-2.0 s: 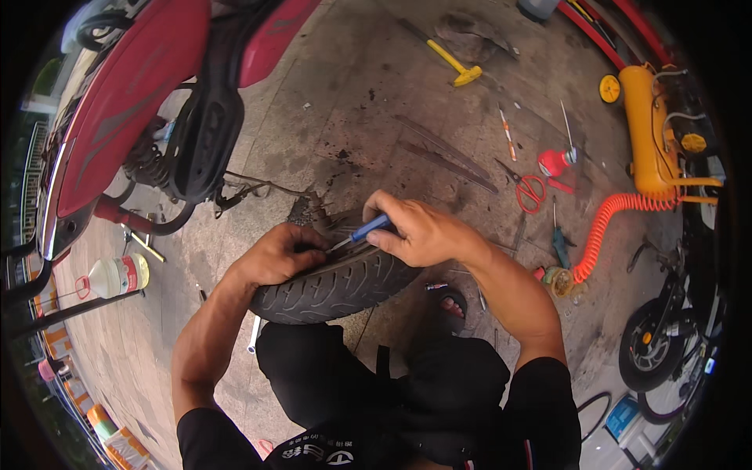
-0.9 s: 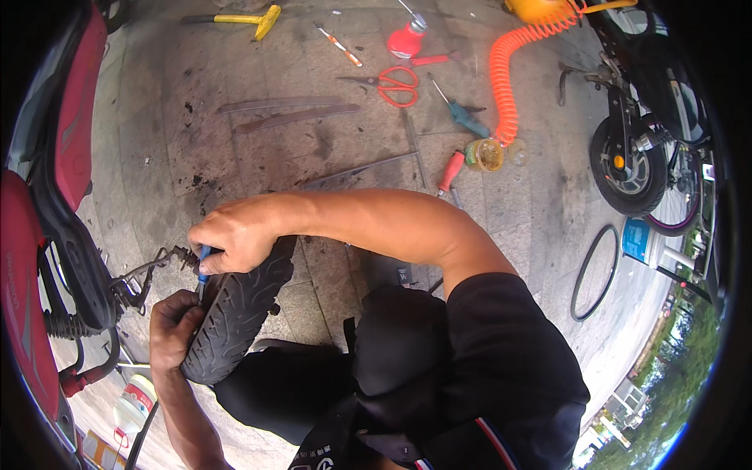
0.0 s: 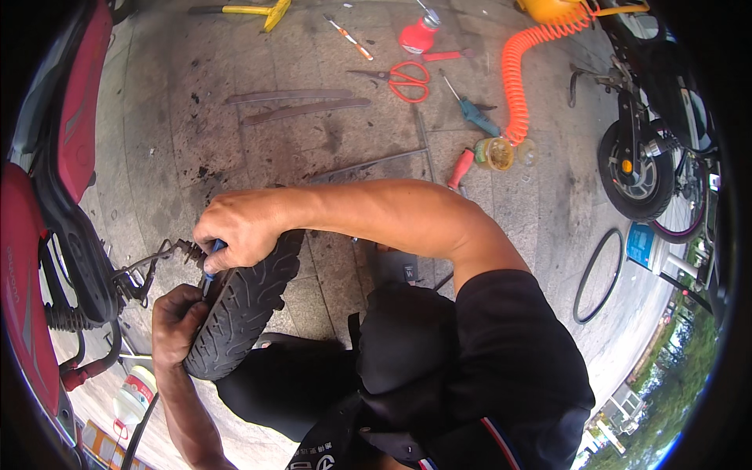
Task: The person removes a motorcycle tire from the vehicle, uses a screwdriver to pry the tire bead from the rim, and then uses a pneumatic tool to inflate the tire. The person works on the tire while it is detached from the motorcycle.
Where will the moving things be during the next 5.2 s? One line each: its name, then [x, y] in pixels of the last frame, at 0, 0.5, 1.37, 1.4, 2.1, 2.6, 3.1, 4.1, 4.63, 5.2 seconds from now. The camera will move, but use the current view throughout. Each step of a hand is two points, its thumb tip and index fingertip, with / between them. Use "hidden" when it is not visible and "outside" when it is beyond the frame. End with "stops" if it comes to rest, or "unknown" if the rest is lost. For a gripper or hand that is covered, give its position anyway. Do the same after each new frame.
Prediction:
scooter wheel with black tire: [241, 296] [240, 294] [245, 281] [245, 280] [235, 279] stops
small blue-handled screwdriver: [210, 270] [216, 268] [365, 146] stops
teal air blow gun: [474, 113] [474, 113] [474, 113] [474, 113] [410, 97] [368, 88] [349, 101] [319, 101] stops
orange coiled air hose: [512, 53] [512, 53] [512, 54] [512, 53] [532, 46] [517, 41] [493, 29] [468, 36] [519, 3] [576, 25]
metal tire inflator chuck: hidden hidden [362, 230] [362, 230] [362, 230] [362, 230] [362, 230] [357, 178] [351, 111] [333, 152]
left hand: [204, 304]/[205, 300] [204, 306]/[205, 300] [200, 309]/[201, 304] [200, 309]/[201, 304] [259, 190]/[259, 142] [363, 103]/[359, 86] [342, 117]/[335, 105] [363, 242]/[358, 232] [346, 129]/[339, 125] [327, 148]/[323, 147]
right hand: [214, 274]/[213, 254] [215, 276]/[216, 253] [489, 125]/[495, 118] [493, 130]/[498, 124] [466, 113]/[462, 98] [410, 100]/[403, 73] [389, 102]/[392, 81] [393, 123]/[391, 103] [394, 130]/[387, 98] [367, 165]/[351, 123]

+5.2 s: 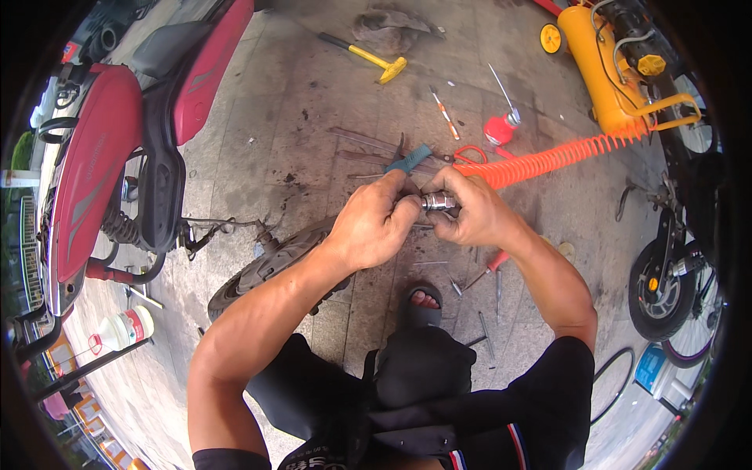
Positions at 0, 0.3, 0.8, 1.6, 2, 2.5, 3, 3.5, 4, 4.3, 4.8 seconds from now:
scooter wheel with black tire: [273, 266] [273, 266] [273, 266] [295, 291] [290, 294] [287, 298] [289, 301] [289, 302] [287, 299] [273, 285] [259, 240]
orange coiled air hose: [552, 159] [549, 154] [533, 166] [479, 166] [471, 158] [471, 163] [491, 159] [498, 152] [489, 156] [513, 165] [517, 166]
metal tire inflator chuck: [416, 202] [400, 203] [343, 195] [286, 256] [295, 259] [291, 272] [300, 273] [301, 273] [303, 271] [349, 185] [363, 192]
left hand: [409, 199]/[405, 198] [388, 182]/[383, 179] [326, 164]/[322, 166] [278, 281]/[286, 271] [277, 283]/[284, 278] [276, 287]/[283, 280] [280, 290]/[286, 283] [280, 291]/[286, 284] [277, 286]/[285, 277] [271, 343]/[259, 288] [229, 249]/[215, 206]
right hand: [431, 222]/[431, 187] [414, 212]/[417, 185] [350, 196]/[353, 176] [302, 254]/[294, 250] [306, 260]/[295, 259] [299, 269]/[287, 267] [300, 272]/[293, 268] [296, 271]/[292, 267] [296, 270]/[294, 266] [353, 194]/[350, 185] [399, 200]/[393, 187]

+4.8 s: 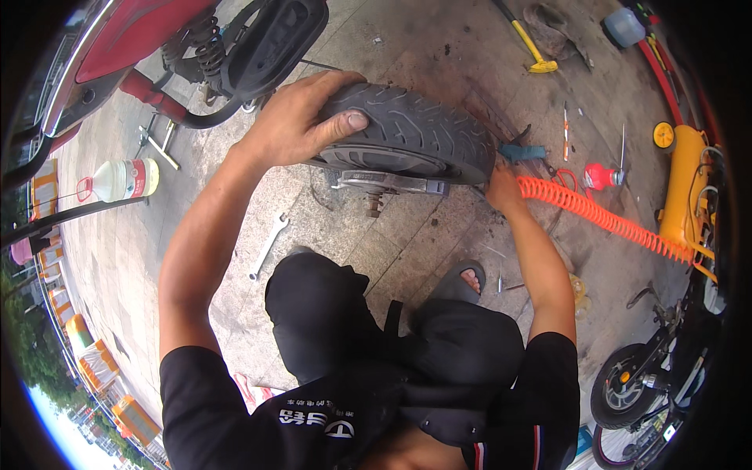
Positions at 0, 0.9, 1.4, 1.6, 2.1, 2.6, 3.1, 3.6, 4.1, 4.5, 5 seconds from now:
scooter wheel with black tire: [382, 143] [406, 122] [403, 125] [396, 131] [396, 129] [420, 135] [442, 183] [410, 184] [410, 201] [418, 183] [408, 206]
orange coiled air hose: [597, 215] [610, 221] [610, 221] [610, 221] [610, 221] [610, 221] [610, 221] [615, 215] [636, 204] [626, 201] [625, 189]
metal tire inflator chuck: [485, 155] [499, 180] [499, 180] [499, 180] [499, 180] [499, 180] [514, 181] [526, 183] [587, 187] [513, 203] [509, 190]
left hand: [368, 136]/[357, 78] [383, 103]/[389, 51] [355, 108]/[360, 48] [368, 122]/[370, 55] [346, 146]/[325, 93] [384, 157]/[374, 98] [361, 215]/[372, 159] [329, 222]/[328, 172] [337, 250]/[340, 197] [365, 212]/[386, 183] [457, 225]/[447, 221]
right hand: [489, 177]/[489, 163] [509, 31]/[478, 29] [541, 73]/[496, 61] [520, 58]/[480, 53] [520, 92]/[512, 78] unknown

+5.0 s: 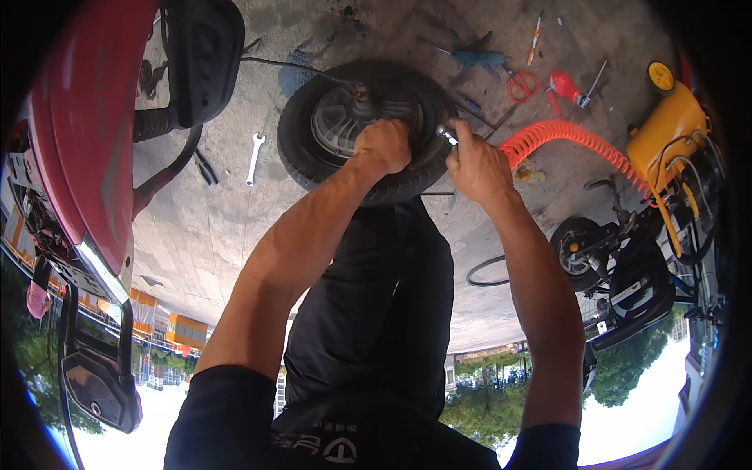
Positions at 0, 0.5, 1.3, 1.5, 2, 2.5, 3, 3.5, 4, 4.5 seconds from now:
scooter wheel with black tire: [364, 129] [366, 129] [366, 128] [366, 128] [365, 129] [365, 131] [364, 129] [365, 129] [355, 128] [342, 128]
orange coiled air hose: [576, 133] [552, 159] [554, 145] [559, 143] [552, 153] [548, 156] [552, 140] [580, 137] [569, 157] [559, 137]
metal tire inflator chuck: [447, 134] [434, 139] [427, 135] [424, 135] [420, 137] [419, 138] [418, 138] [483, 138] [452, 163] [436, 153]
left hand: [405, 148]/[398, 138] [409, 144]/[402, 139] [414, 144]/[406, 142] [412, 146]/[405, 144] [408, 148]/[402, 144] [406, 150]/[402, 144] [406, 149]/[401, 143] [375, 149]/[358, 129] [292, 140]/[280, 146] [317, 139]/[303, 129]
right hand: [456, 151]/[456, 129] [439, 139]/[442, 133] [429, 136]/[431, 143] [428, 136]/[431, 139] [423, 141]/[431, 144] [422, 143]/[429, 144] [421, 143]/[428, 146] [484, 160]/[488, 141] [452, 181]/[461, 163] [433, 169]/[443, 160]

